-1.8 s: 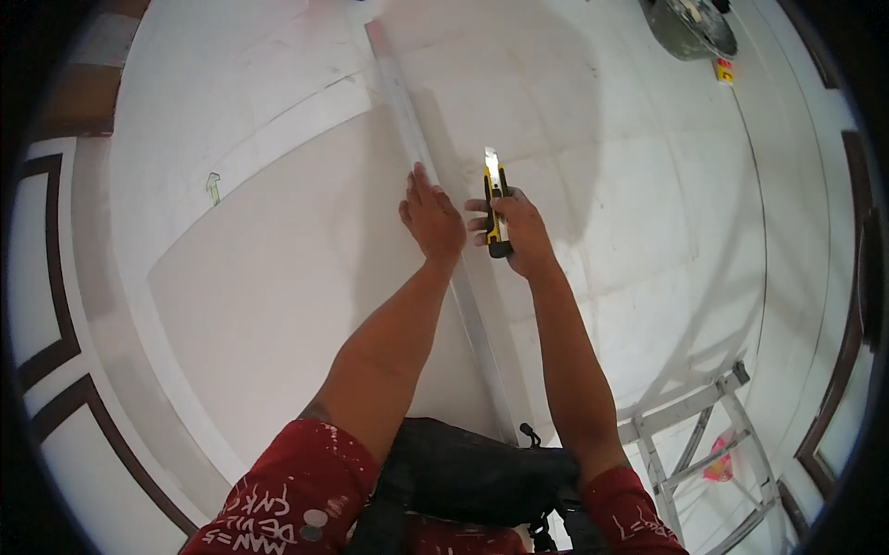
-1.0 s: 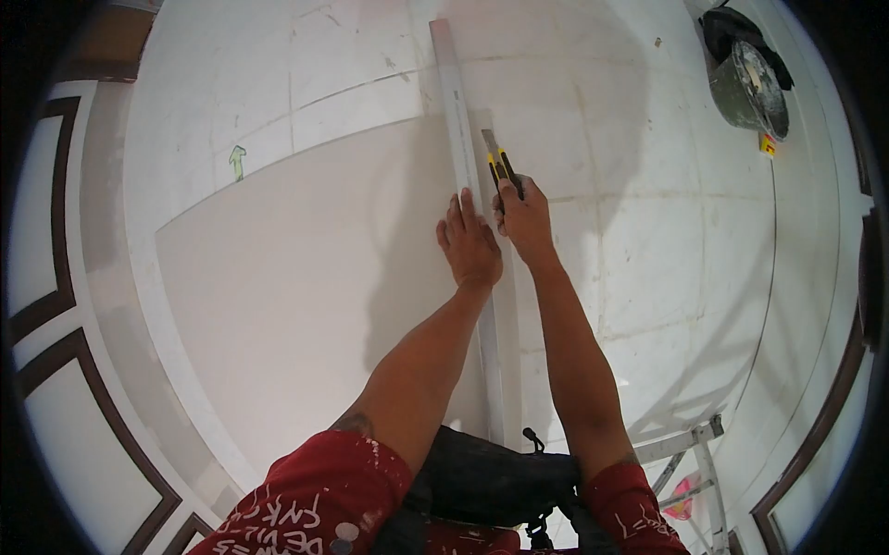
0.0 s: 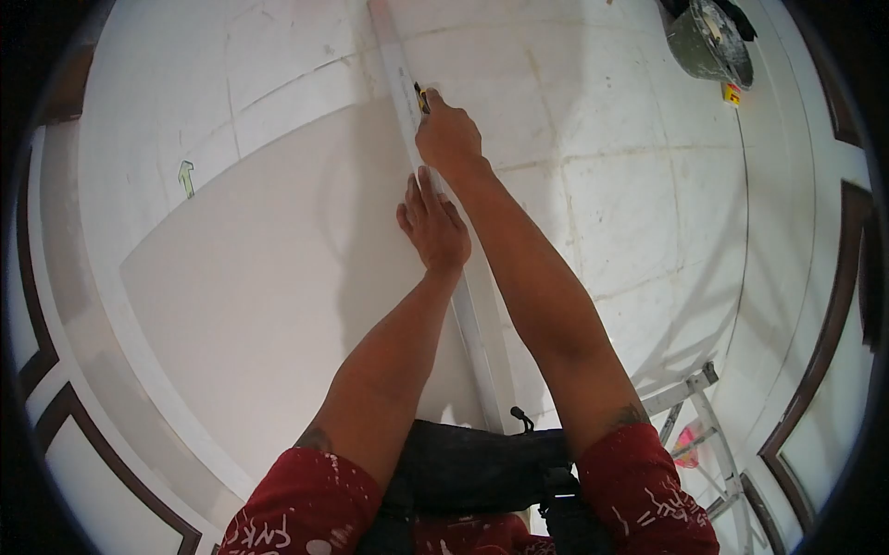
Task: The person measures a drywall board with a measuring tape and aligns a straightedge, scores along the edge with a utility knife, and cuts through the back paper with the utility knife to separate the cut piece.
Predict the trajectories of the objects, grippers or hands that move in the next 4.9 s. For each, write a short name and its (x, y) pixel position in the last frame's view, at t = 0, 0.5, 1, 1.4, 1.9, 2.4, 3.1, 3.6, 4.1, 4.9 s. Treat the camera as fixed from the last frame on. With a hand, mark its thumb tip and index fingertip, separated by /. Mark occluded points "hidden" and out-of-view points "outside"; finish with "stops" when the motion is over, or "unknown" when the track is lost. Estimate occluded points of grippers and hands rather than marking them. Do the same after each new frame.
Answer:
yellow and black utility knife: (424, 103) (421, 108) (428, 141) (436, 154) (424, 108) (427, 102) (440, 109) (428, 108) (420, 102) (444, 184)
right hand: (427, 120)/(434, 96) (425, 131)/(433, 112) (429, 167)/(442, 141) (434, 183)/(449, 148) (426, 138)/(439, 107) (434, 120)/(441, 109) (441, 122)/(451, 127) (431, 127)/(448, 105) (427, 127)/(438, 110) (443, 204)/(456, 188)

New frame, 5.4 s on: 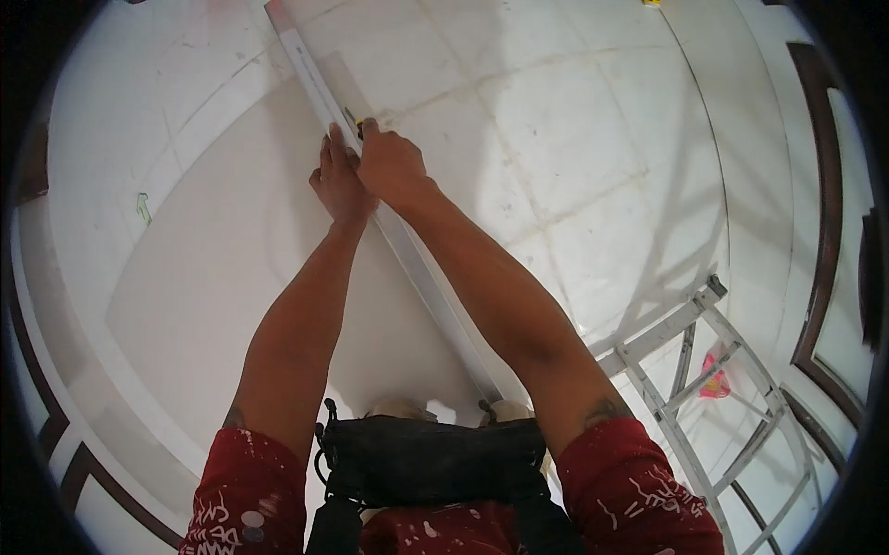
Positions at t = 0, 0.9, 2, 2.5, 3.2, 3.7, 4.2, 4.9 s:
yellow and black utility knife: (358, 128) (372, 164) (499, 343) (461, 311) (520, 395) (549, 451) stops
left hand: (355, 154)/(335, 127) (351, 151)/(332, 126) (364, 163)/(348, 137) (475, 372)/(459, 331) (486, 386)/(468, 348) (499, 396)/(482, 361) (502, 404)/(483, 359) unknown
right hand: (358, 155)/(374, 131) (388, 190)/(388, 158) (503, 358)/(509, 345) (466, 333)/(473, 316) (525, 410)/(531, 403) (539, 457)/(546, 457) stops

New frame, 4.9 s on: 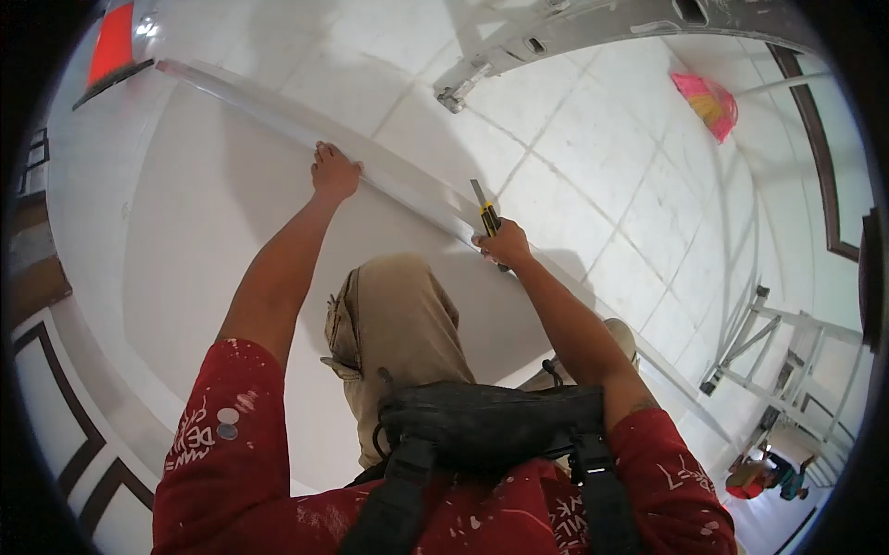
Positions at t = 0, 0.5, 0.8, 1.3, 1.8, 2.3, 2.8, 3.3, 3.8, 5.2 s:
yellow and black utility knife: (489, 218) (486, 219) (486, 219) (460, 178) (290, 110) (315, 125) (398, 172) (586, 299) (348, 132) (579, 271)
right hand: (475, 240)/(491, 241) (477, 240)/(491, 238) (478, 241)/(491, 237) (451, 194)/(464, 193) (300, 119)/(305, 112) (323, 139)/(329, 128) (415, 186)/(414, 175) (586, 299)/(587, 291) (359, 147)/(367, 138) (570, 290)/(582, 288)

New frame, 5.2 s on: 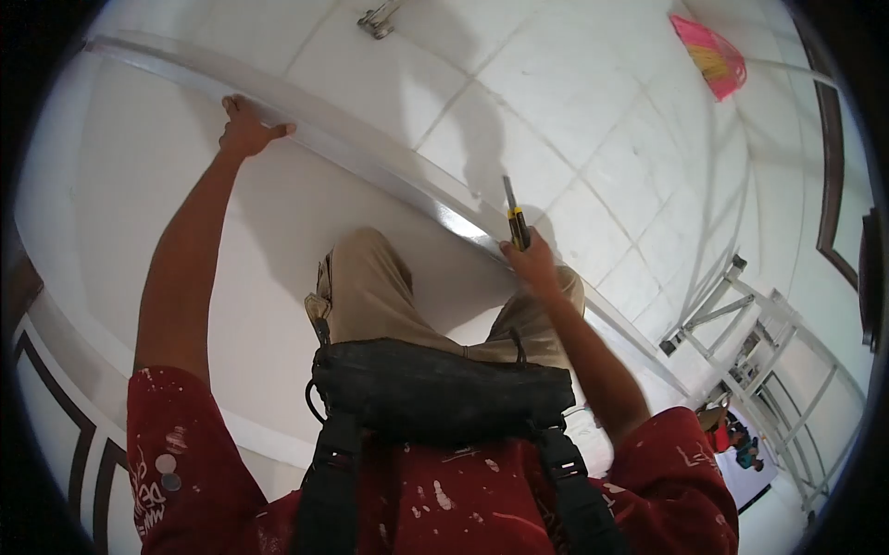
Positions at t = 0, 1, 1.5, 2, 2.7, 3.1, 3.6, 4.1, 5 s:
yellow and black utility knife: (517, 223) (530, 242) (610, 307) (610, 311) (611, 310) (609, 308) (604, 301) (486, 222) (614, 325)
left hand: (290, 129)/(241, 98) (466, 235)/(447, 197) (463, 230)/(445, 210) (444, 219)/(429, 205) (449, 231)/(428, 202) (469, 241)/(445, 215) (503, 255)/(453, 221) stops
right hand: (503, 246)/(519, 242) (513, 260)/(522, 256) (595, 319)/(603, 316) (600, 320)/(607, 319) (600, 320)/(606, 317) (598, 318)/(604, 317) (597, 310)/(602, 306) (499, 236)/(499, 222) (619, 335)/(620, 326)

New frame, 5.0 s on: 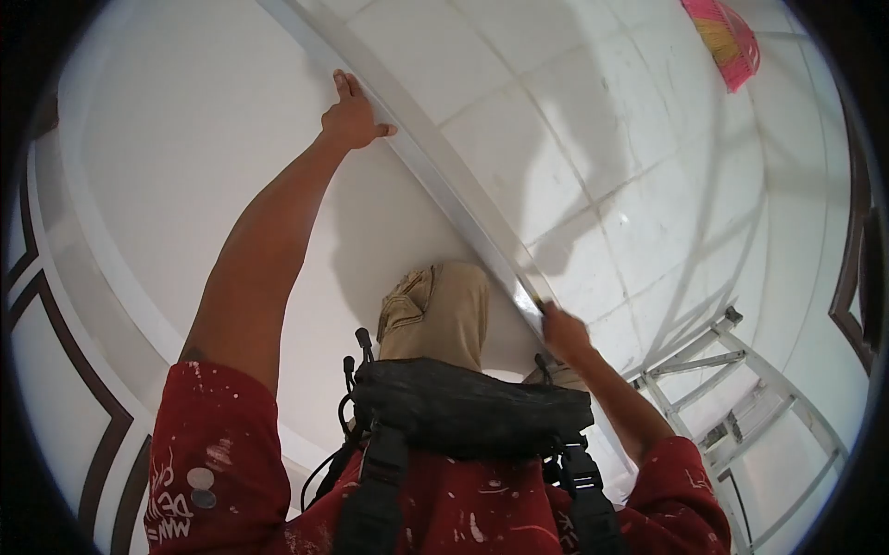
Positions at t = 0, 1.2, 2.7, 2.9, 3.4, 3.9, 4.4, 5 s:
yellow and black utility knife: (542, 307) (474, 214) (548, 307) (546, 305) (567, 326) (565, 336) (555, 326) (556, 325)
left hand: (394, 130)/(344, 76) (384, 123)/(342, 70) (512, 293)/(495, 265) (531, 320)/(513, 285) stops
right hand: (546, 321)/(551, 312) (482, 234)/(491, 225) (527, 315)/(540, 318) (527, 313)/(540, 317) (564, 336)/(553, 333) (566, 342)/(560, 345) (553, 330)/(552, 338) (554, 329)/(553, 337)

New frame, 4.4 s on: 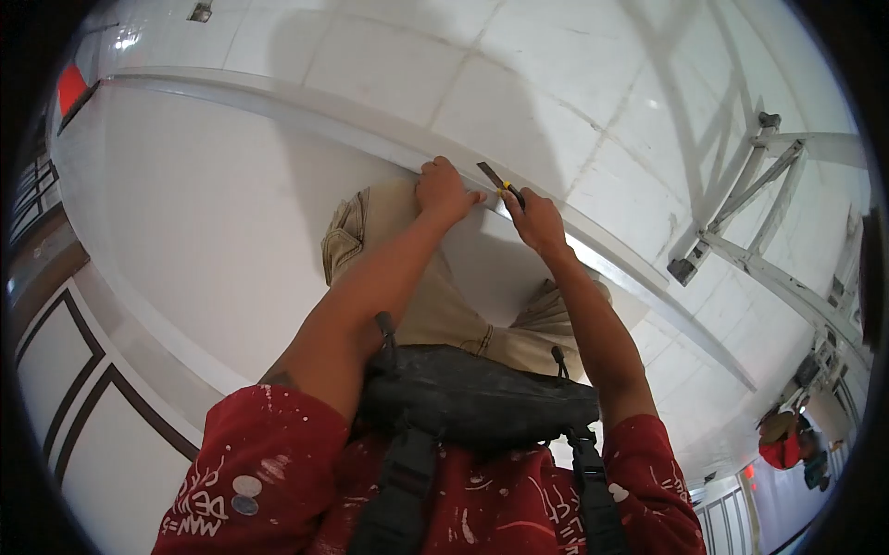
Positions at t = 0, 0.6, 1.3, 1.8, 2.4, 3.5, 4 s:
yellow and black utility knife: (510, 190) (507, 187) (502, 183) (489, 181) (602, 249) (501, 190) (507, 198)
right hand: (504, 194)/(521, 209) (501, 190)/(519, 207) (505, 193)/(514, 188) (502, 193)/(505, 186) (610, 261)/(614, 253) (514, 202)/(516, 195) (525, 211)/(524, 202)

